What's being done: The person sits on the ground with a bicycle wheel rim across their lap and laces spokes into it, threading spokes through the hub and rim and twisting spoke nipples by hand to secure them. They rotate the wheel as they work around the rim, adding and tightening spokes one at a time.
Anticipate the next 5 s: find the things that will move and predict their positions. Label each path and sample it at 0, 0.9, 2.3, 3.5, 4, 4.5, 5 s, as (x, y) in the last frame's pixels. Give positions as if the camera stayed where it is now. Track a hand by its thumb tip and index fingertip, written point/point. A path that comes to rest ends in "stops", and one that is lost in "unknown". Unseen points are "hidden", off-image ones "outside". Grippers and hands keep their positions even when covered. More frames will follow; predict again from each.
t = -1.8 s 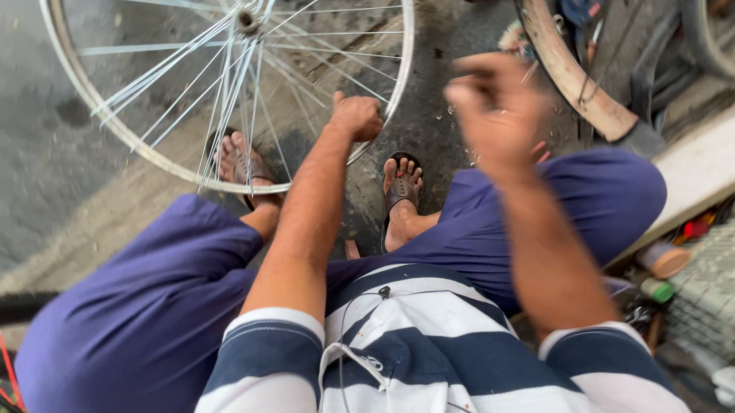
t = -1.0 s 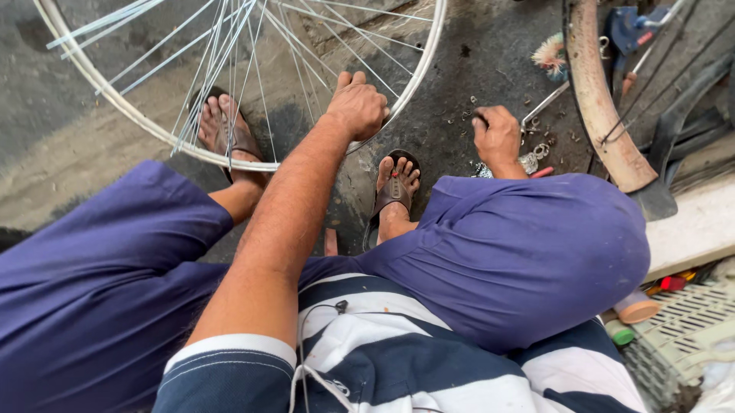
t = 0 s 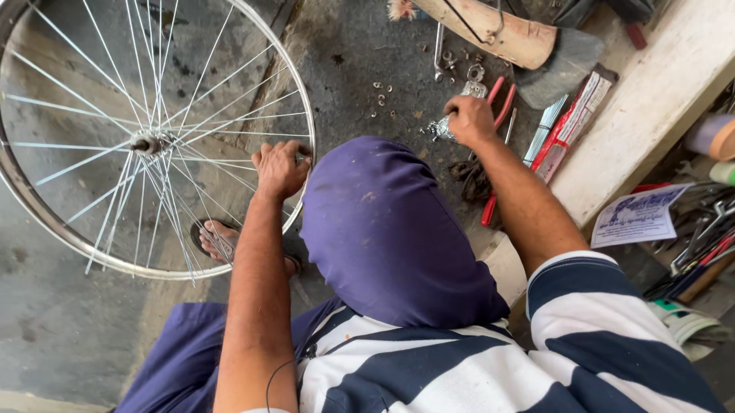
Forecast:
silver spoked bicycle wheel: (152, 140) (166, 143) (110, 177) (117, 168) (119, 171) (123, 166) (174, 176)
left hand: (308, 157)/(305, 158) (280, 176)/(255, 178) (239, 168)/(235, 172) (259, 142)/(251, 136) (255, 146)/(259, 144) (267, 149)/(268, 140) (274, 150)/(275, 143)
right hand: (446, 108)/(443, 105) (392, 138)/(394, 139) (543, 102)/(547, 96) (250, 142)/(248, 132) (246, 147)/(246, 138) (261, 158)/(258, 153) (277, 148)/(273, 142)

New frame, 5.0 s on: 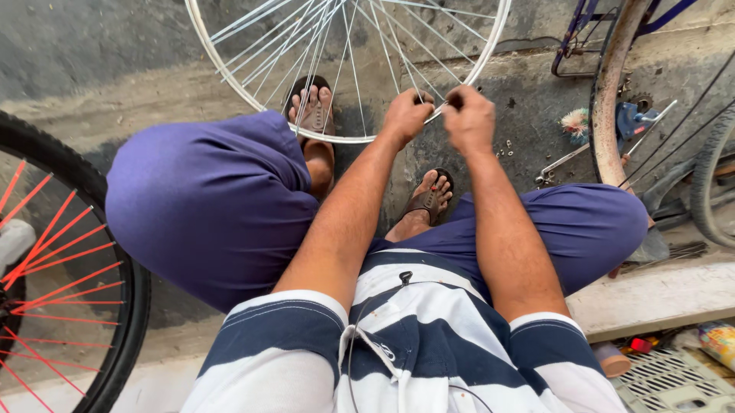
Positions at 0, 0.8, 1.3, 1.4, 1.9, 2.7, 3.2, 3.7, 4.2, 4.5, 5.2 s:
silver spoked bicycle wheel: (347, 29) (346, 47) (348, 45) (347, 41) (348, 32) (348, 28) (352, 19) (350, 14) (349, 15) (351, 1) outside
left hand: (432, 103)/(431, 100) (427, 100)/(417, 101) (430, 95)/(419, 95) (431, 92)/(420, 93) (437, 82)/(423, 88) (439, 80)/(424, 87) (440, 77)/(423, 84) (441, 73)/(425, 84) (444, 72)/(428, 83) (444, 69)/(427, 82) (405, 19)/outside
right hand: (444, 105)/(447, 99) (423, 119)/(441, 120) (433, 112)/(447, 114) (434, 112)/(446, 115) (436, 114)/(446, 111) (437, 112)/(448, 107) (437, 111)/(448, 104) (437, 108)/(449, 102) (439, 105)/(452, 100) (446, 107)/(454, 98) (471, 84)/(483, 88)

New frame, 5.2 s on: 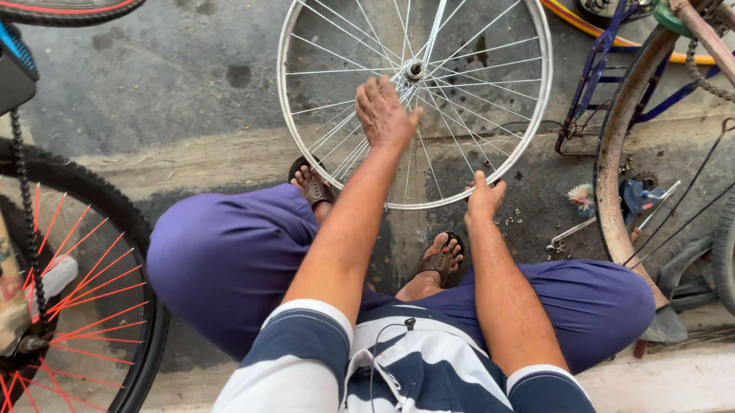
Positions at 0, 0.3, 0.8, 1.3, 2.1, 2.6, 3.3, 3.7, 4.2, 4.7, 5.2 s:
silver spoked bicycle wheel: (413, 75) (416, 73) (410, 88) stops
left hand: (420, 108)/(382, 74) (399, 91)/(393, 74) (416, 123)/(406, 111) (413, 120)/(408, 120) (412, 127)/(404, 124) (420, 121)/(407, 120) (418, 125)/(401, 97) (405, 130)/(389, 101) (407, 127)/(396, 111) (355, 99)/(356, 95) (376, 94)/(383, 60)
right hand: (479, 162)/(491, 165) (465, 173)/(489, 171) (497, 165)/(509, 156) (431, 106)/(433, 101) (425, 103)/(424, 104) (414, 124)/(416, 112) (441, 144)/(445, 143) (439, 150)/(440, 153) stops

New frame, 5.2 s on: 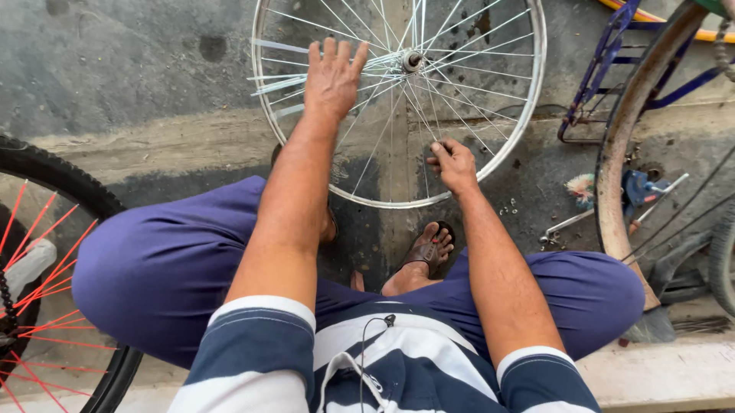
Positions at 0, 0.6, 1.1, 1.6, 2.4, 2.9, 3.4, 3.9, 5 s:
silver spoked bicycle wheel: (405, 69) (399, 71) (389, 71) (383, 65) (356, 68) (356, 70) (359, 70) (374, 69) (398, 143)
left hand: (359, 74)/(367, 35) (434, 126)/(439, 135) (468, 163)/(456, 161) (470, 162)/(464, 161) (431, 181)/(427, 176) (431, 183)/(428, 175) (423, 178)/(419, 171) (432, 183)/(422, 166) (512, 209)/(522, 201)
right hand: (431, 140)/(428, 143) (441, 173)/(442, 173) (631, 288)/(644, 286) (484, 289)/(485, 280) (524, 216)/(522, 211) (524, 246)/(525, 240) (500, 246)/(497, 253) (517, 242)/(512, 240) (519, 192)/(516, 183)

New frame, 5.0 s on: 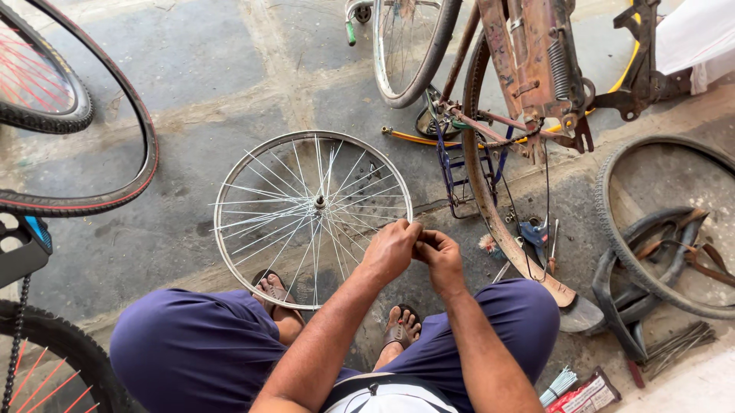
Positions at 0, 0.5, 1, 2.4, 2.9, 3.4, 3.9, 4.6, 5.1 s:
silver spoked bicycle wheel: (317, 213) (317, 213) (317, 213) (317, 213) (302, 229) (305, 225) (305, 225) (303, 222) (297, 220)
left hand: (411, 244)/(414, 236) (417, 240)/(418, 235) (417, 246)/(416, 239) (360, 265)/(348, 258) (387, 267)/(375, 266) (388, 266)/(384, 267) (387, 265)/(383, 266) (386, 259)/(382, 259) (385, 250)/(383, 252)
right hand: (421, 241)/(417, 236) (424, 239)/(424, 236) (425, 240)/(421, 237) (405, 253)/(406, 248) (406, 285)/(407, 280) (394, 281)/(405, 262) (392, 278)/(403, 257) (391, 271)/(403, 251) (400, 266)/(406, 250)

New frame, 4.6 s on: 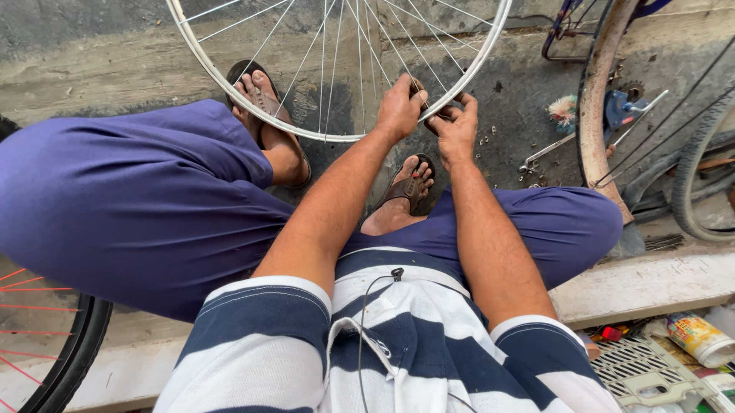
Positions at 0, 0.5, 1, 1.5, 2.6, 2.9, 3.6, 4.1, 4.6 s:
silver spoked bicycle wheel: (339, 32) (330, 31) (326, 28) (324, 33) (324, 33) (321, 40) (321, 51) stops
left hand: (426, 91)/(420, 88) (431, 80)/(426, 79) (442, 77)/(429, 76) stops
right hand: (427, 113)/(454, 87) (444, 111)/(463, 93) stops

